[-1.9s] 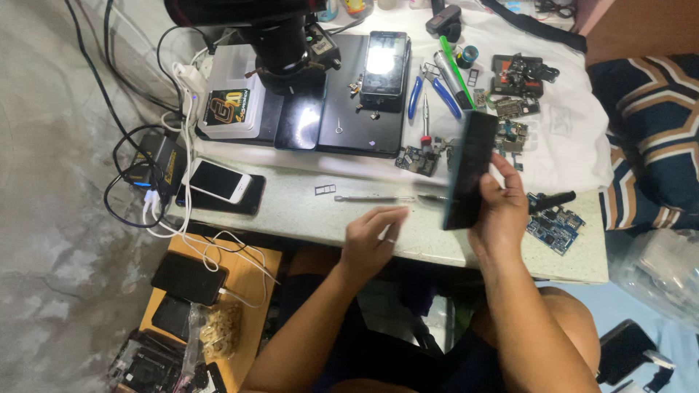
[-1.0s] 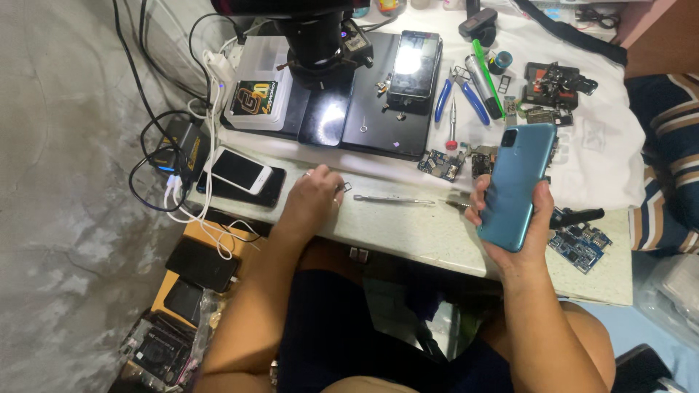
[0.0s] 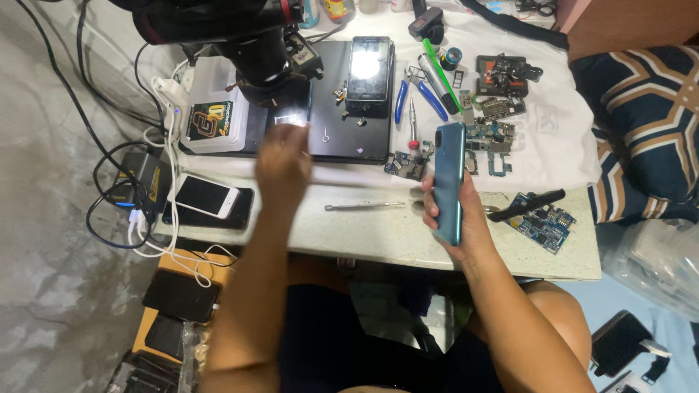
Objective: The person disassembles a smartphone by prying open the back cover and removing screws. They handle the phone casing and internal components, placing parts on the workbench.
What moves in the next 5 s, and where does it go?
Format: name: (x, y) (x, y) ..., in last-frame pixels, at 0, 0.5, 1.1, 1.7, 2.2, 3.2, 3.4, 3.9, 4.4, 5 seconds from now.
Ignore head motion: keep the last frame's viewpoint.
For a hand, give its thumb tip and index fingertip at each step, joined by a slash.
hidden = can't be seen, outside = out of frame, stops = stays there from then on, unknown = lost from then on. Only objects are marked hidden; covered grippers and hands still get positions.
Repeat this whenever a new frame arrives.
smartphone body: (451, 183) (439, 183) (442, 186) (453, 203) (452, 202) (455, 220) (456, 230) (433, 188) (482, 163) (446, 186)
blue phone back cover: (449, 183) (441, 183) (442, 186) (458, 203) (458, 203) (460, 219) (463, 229) (433, 188) (482, 163) (445, 186)
flat metal pry tool: (365, 206) (365, 206) (365, 206) (365, 206) (365, 206) (365, 206) (365, 206) (365, 206) (396, 205) (371, 187)
left hand: (301, 144)/(308, 130) (449, 251)/(438, 192) (438, 251)/(448, 222) (456, 269)/(445, 224) (456, 269)/(450, 225) (441, 266)/(433, 263) (436, 264)/(427, 264) (408, 242)/(399, 228) (395, 221)/(392, 206) (357, 190)/(364, 184)
right hand: (473, 182)/(441, 165) (455, 182)/(438, 168) (458, 182)/(424, 175) (471, 175)/(428, 167) (472, 174)/(422, 171) (476, 217)/(436, 174) (474, 246)/(443, 189) (480, 194)/(453, 161) (521, 164)/(475, 140) (470, 188)/(448, 153)

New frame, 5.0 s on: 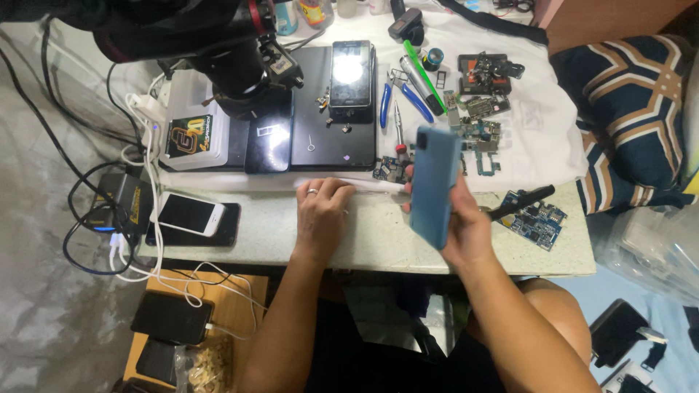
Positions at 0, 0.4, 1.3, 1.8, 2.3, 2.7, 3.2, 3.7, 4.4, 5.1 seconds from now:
smartphone body: (435, 187) (408, 203) (409, 192) (412, 178) (436, 188) (434, 178) (411, 188) (418, 190) (410, 190) (405, 196)
blue phone back cover: (434, 187) (406, 203) (400, 191) (406, 176) (435, 182) (432, 176) (409, 187) (416, 190) (408, 190) (401, 194)
left hand: (346, 195)/(353, 188) (350, 198)/(354, 190) (395, 214)/(400, 184) (396, 215)/(398, 167) (415, 226)/(427, 180) (405, 227)/(414, 188) (390, 241)/(392, 206) (392, 243)/(397, 215) (392, 233)/(394, 194) (389, 229)/(383, 205)
right hand: (459, 188)/(435, 153) (409, 207)/(414, 165) (403, 206)/(427, 158) (398, 218)/(438, 153) (418, 219)/(453, 156) (414, 223)/(461, 147) (396, 240)/(427, 171) (418, 218)/(468, 150) (399, 230)/(404, 181) (389, 226)/(392, 197)

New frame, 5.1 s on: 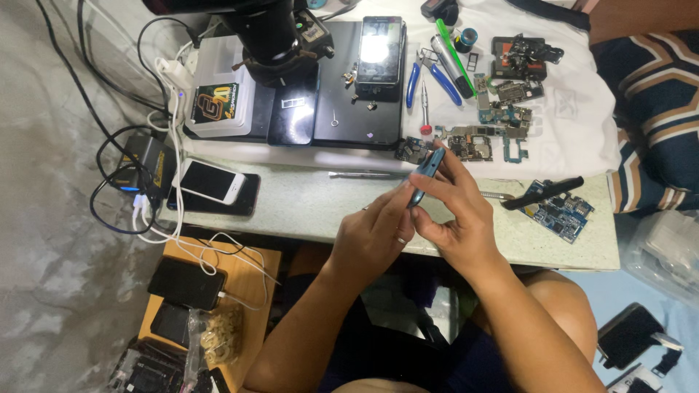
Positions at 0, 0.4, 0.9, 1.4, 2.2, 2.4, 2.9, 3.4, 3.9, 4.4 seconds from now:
smartphone body: (429, 177) (428, 175) (424, 168) (421, 173) (424, 173) (422, 165) (405, 191) (382, 207) (430, 184) (442, 170)
blue phone back cover: (425, 175) (423, 173) (421, 166) (417, 173) (418, 171) (415, 166) (399, 189) (380, 188) (426, 179) (435, 165)
left hand: (409, 210)/(407, 184) (409, 204)/(405, 182) (404, 206)/(403, 189) (403, 206)/(405, 175) (411, 206)/(410, 170) (411, 211)/(416, 178) (392, 219)/(393, 187) (388, 207)/(383, 190) (415, 205)/(412, 170) (412, 203)/(407, 178)
right hand: (410, 207)/(416, 177) (410, 204)/(416, 176) (406, 203)/(417, 166) (413, 206)/(419, 168) (422, 206)/(419, 167) (419, 206)/(424, 165) (394, 225)/(409, 191) (381, 246)/(388, 233) (437, 189)/(476, 152) (466, 158)/(487, 130)

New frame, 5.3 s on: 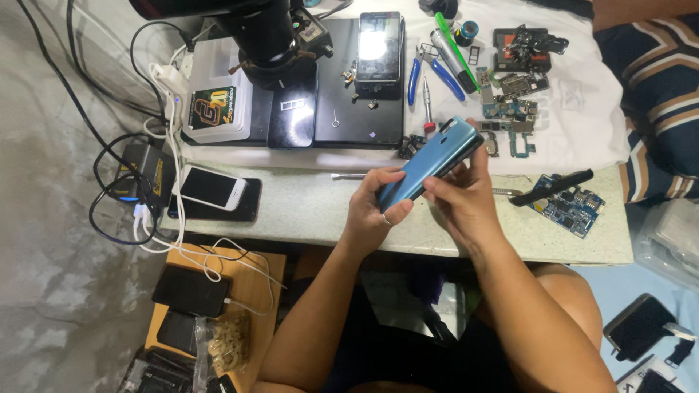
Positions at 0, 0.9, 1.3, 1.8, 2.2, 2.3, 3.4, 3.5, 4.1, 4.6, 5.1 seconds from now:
smartphone body: (437, 169) (437, 163) (450, 165) (459, 171) (462, 171) (463, 170) (505, 179) (499, 189) (438, 223) (424, 224) (426, 222)
blue phone back cover: (428, 164) (388, 146) (390, 146) (390, 140) (396, 146) (397, 146) (369, 139) (366, 142) (316, 219) (311, 217) (306, 211)
left hand: (408, 204)/(401, 179) (355, 171)/(385, 157) (359, 170)/(382, 166) (365, 172)/(386, 164) (368, 174)/(389, 167) (369, 174)/(390, 167) (344, 172)/(366, 161) (341, 174)/(362, 161) (324, 247)/(332, 238) (328, 239)/(332, 237) (328, 234)/(327, 244)
right hand: (427, 183)/(467, 122) (484, 149)/(457, 137) (513, 142)/(471, 131) (526, 150)/(479, 139) (523, 150)/(482, 139) (517, 151)/(482, 139) (565, 138)/(521, 136) (543, 148)/(512, 146) (442, 193)/(424, 183) (415, 201)/(412, 170) (472, 240)/(475, 177)

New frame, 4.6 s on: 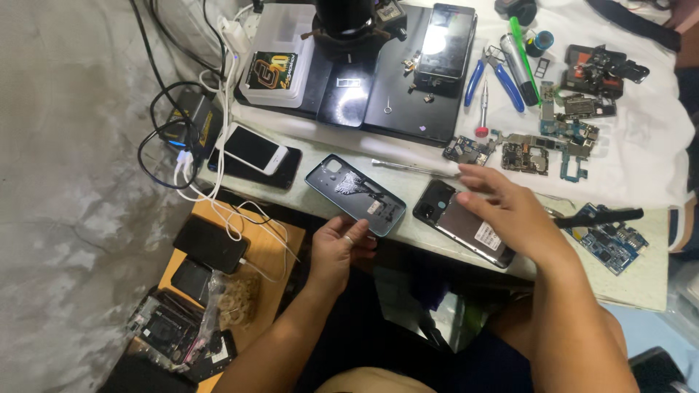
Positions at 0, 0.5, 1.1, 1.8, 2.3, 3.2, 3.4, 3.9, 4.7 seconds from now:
blue phone back cover: (355, 195) (350, 189) (348, 171) stops
red-capped precision screwdriver: (483, 109) (483, 109) (483, 109) (483, 109) (483, 109) (492, 86) (493, 89) (439, 129) (435, 158)
left hand: (364, 221)/(367, 220) (364, 216)/(360, 227) (365, 206)/(354, 207) (364, 319)/(362, 308) (416, 199)/(426, 193) (486, 127)/(481, 130) (490, 125)/(484, 128) (428, 140)/(423, 117) (431, 165)/(431, 151)
right hand: (462, 199)/(463, 168) (515, 248)/(529, 186) (501, 272)/(518, 203) (683, 205)/(674, 202) outside/(689, 189) outside (651, 194)/(671, 175) (502, 258)/(511, 206) (502, 255)/(507, 202)

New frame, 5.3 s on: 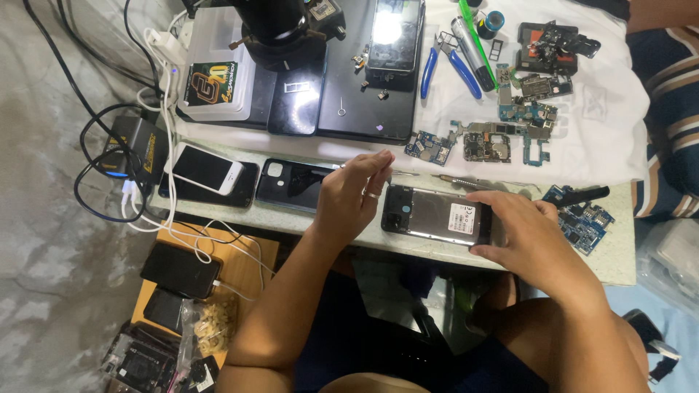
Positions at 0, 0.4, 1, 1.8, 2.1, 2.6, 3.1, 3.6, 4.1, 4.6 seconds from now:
left hand: (389, 169)/(386, 153) (394, 165)/(390, 152) (396, 169)/(395, 155) (395, 171)/(398, 157) (404, 161)/(386, 160) (410, 161)/(399, 157) (386, 160)/(372, 143) (395, 164)/(387, 147) (398, 162)/(390, 145) (401, 164)/(392, 143)

